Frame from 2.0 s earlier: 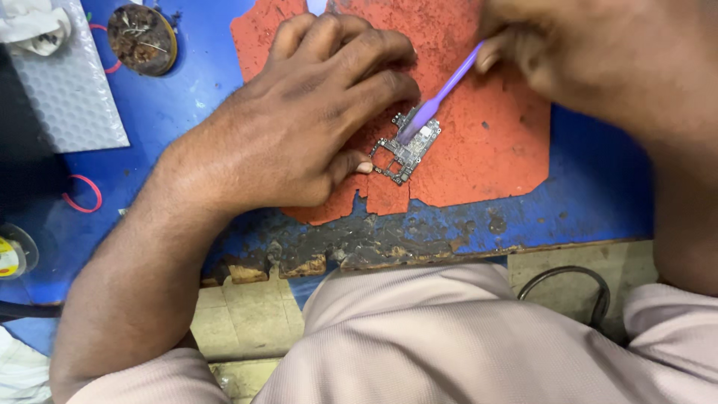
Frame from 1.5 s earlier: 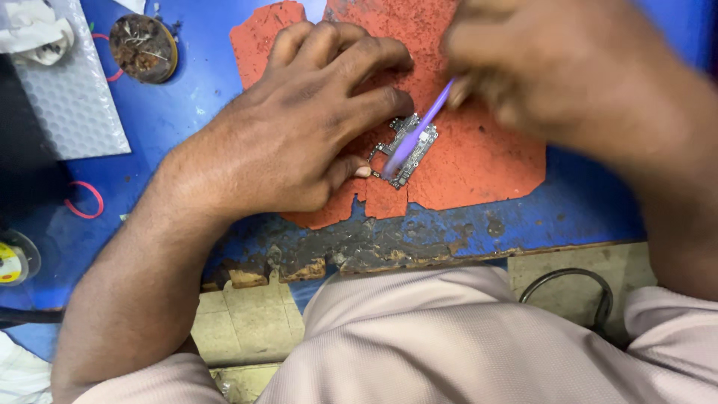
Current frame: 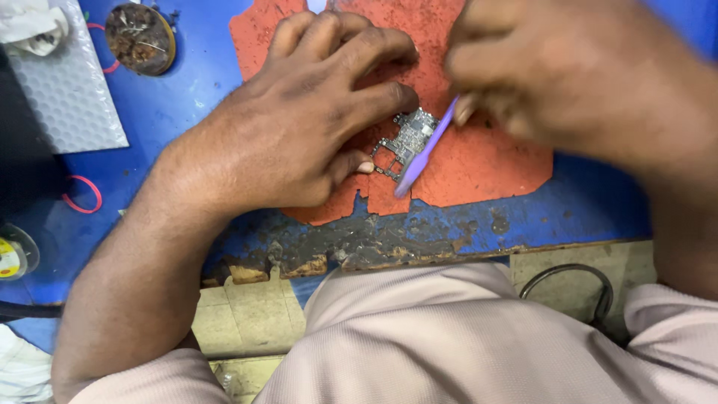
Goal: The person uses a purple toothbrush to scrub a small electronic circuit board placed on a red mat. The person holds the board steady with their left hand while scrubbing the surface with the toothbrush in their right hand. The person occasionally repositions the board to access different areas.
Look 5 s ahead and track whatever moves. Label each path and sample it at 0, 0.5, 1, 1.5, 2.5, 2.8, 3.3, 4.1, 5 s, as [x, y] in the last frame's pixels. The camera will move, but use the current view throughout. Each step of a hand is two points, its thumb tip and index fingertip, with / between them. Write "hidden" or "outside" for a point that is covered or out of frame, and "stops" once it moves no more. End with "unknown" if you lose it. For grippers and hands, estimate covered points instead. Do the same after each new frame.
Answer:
purple toothbrush: [451, 111] [487, 70] [448, 101] [472, 63] [441, 99] [445, 104] [483, 66] [473, 70] [438, 99]
right hand: [499, 104]/[500, 92] [506, 32]/[500, 44] [486, 88]/[489, 81] [480, 50]/[485, 47] [495, 88]/[493, 79] [494, 89]/[497, 85] [490, 42]/[481, 43] [505, 58]/[498, 40] [487, 76]/[481, 74]

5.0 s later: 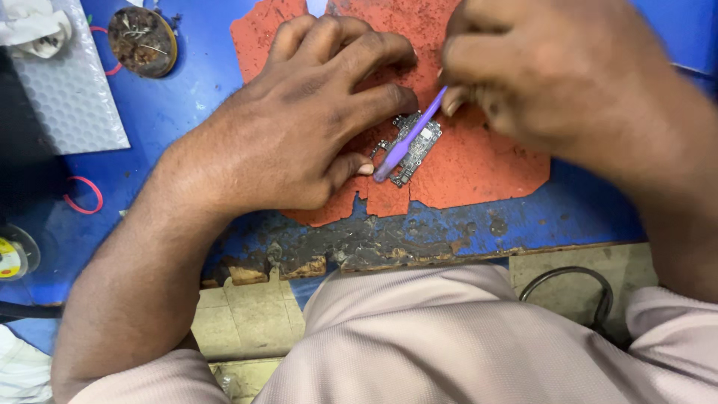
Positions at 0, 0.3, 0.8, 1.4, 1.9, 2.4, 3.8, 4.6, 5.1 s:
purple toothbrush: [436, 101] [434, 105] [475, 63] [449, 104] [486, 68] [442, 95] [438, 100] [450, 100] [487, 68]
left hand: [358, 171]/[409, 108] [363, 170]/[411, 108] [364, 171]/[409, 110] [356, 171]/[405, 111] [362, 172]/[409, 113] [369, 172]/[420, 91] [367, 154]/[418, 99] [359, 171]/[396, 115] [362, 162]/[400, 117]
right hand: [485, 79]/[479, 77] [471, 93]/[477, 87] [505, 32]/[476, 29] [504, 94]/[501, 87] [504, 32]/[496, 42] [486, 80]/[483, 78] [470, 87]/[475, 84] [506, 95]/[495, 85] [522, 32]/[476, 30]

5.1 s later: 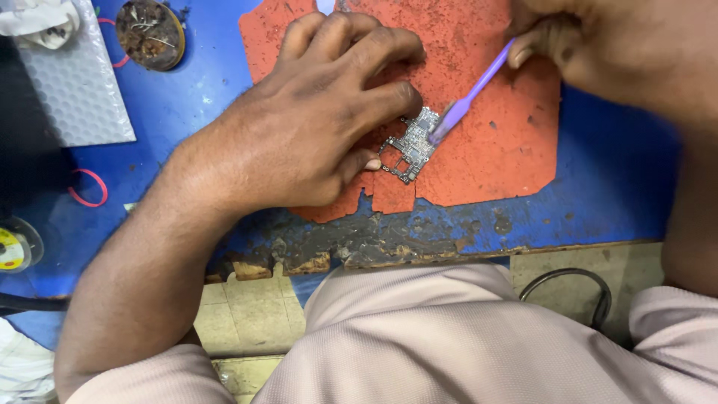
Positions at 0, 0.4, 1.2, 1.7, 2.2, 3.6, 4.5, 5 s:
purple toothbrush: [495, 65] [480, 72] [459, 81] [485, 50] [453, 89] [455, 102] [479, 83] [472, 86]
right hand: [531, 29]/[485, 27] [522, 51]/[509, 52] [495, 57]/[502, 59] [499, 16]/[478, 22] [493, 71]/[495, 68] [503, 88]/[498, 79] [499, 65]/[478, 60] [492, 74]/[497, 62]

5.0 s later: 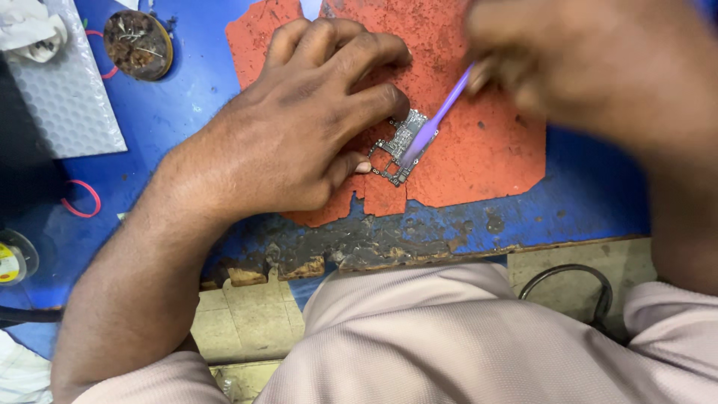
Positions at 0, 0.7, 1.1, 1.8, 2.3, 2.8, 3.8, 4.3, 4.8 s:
purple toothbrush: [459, 86] [470, 58] [442, 80] [446, 76] [444, 87] [472, 64] [470, 82] [450, 81] [437, 90]
right hand: [478, 73]/[482, 62] [478, 70]/[471, 61] [481, 61]/[472, 57] [486, 55]/[493, 61] [479, 69]/[485, 59] [475, 38]/[475, 38] [478, 62]/[479, 55] [489, 62]/[485, 59] [487, 69]/[480, 67]

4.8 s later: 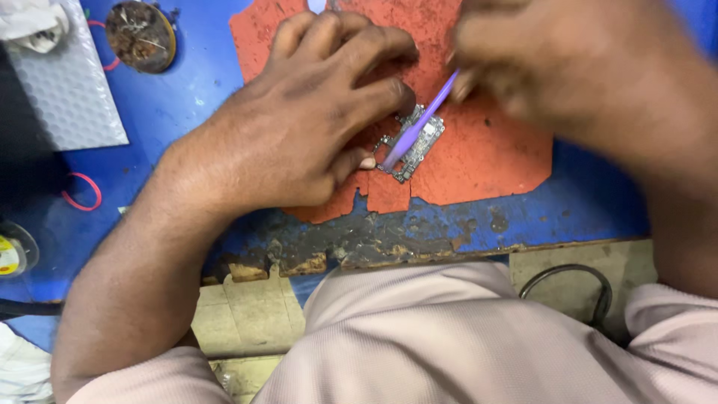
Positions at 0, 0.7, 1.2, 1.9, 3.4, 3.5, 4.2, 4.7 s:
purple toothbrush: [445, 89] [448, 85] [462, 67] [468, 63] [461, 93] [449, 112] [448, 112] [476, 86]
right hand: [496, 68]/[489, 66] [492, 70]/[485, 63] [505, 64]/[490, 48] [480, 65]/[476, 60] [516, 88]/[496, 77] [487, 89]/[489, 82] [497, 101]/[495, 92] [501, 72]/[477, 60]

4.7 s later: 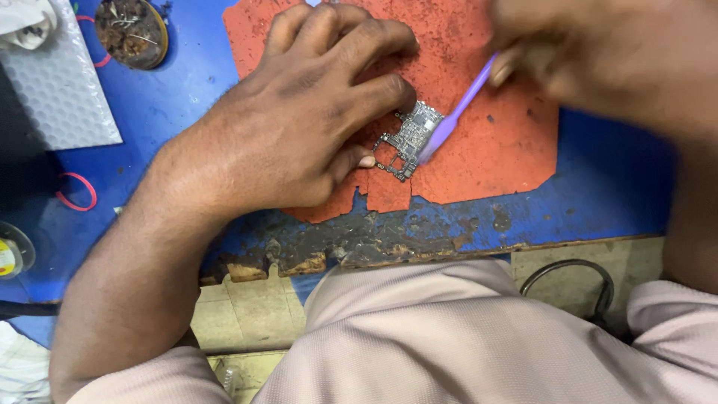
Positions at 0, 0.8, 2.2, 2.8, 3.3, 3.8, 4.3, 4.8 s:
purple toothbrush: [479, 81] [481, 49] [314, 116] [327, 82] [331, 93] [330, 80] [321, 68] [321, 70]
left hand: [357, 155]/[398, 108] [364, 152]/[408, 109] [378, 131]/[394, 111] [355, 119]/[361, 106] [358, 118]/[368, 110] [379, 120]/[378, 111] [356, 104]/[363, 84] [359, 100]/[355, 93]
right hand: [505, 66]/[481, 53] [483, 23]/[473, 15] [463, 65]/[480, 12] [452, 50]/[466, 15] [449, 55]/[458, 33] [447, 60]/[453, 41] [447, 65]/[455, 41] [449, 65]/[450, 46]

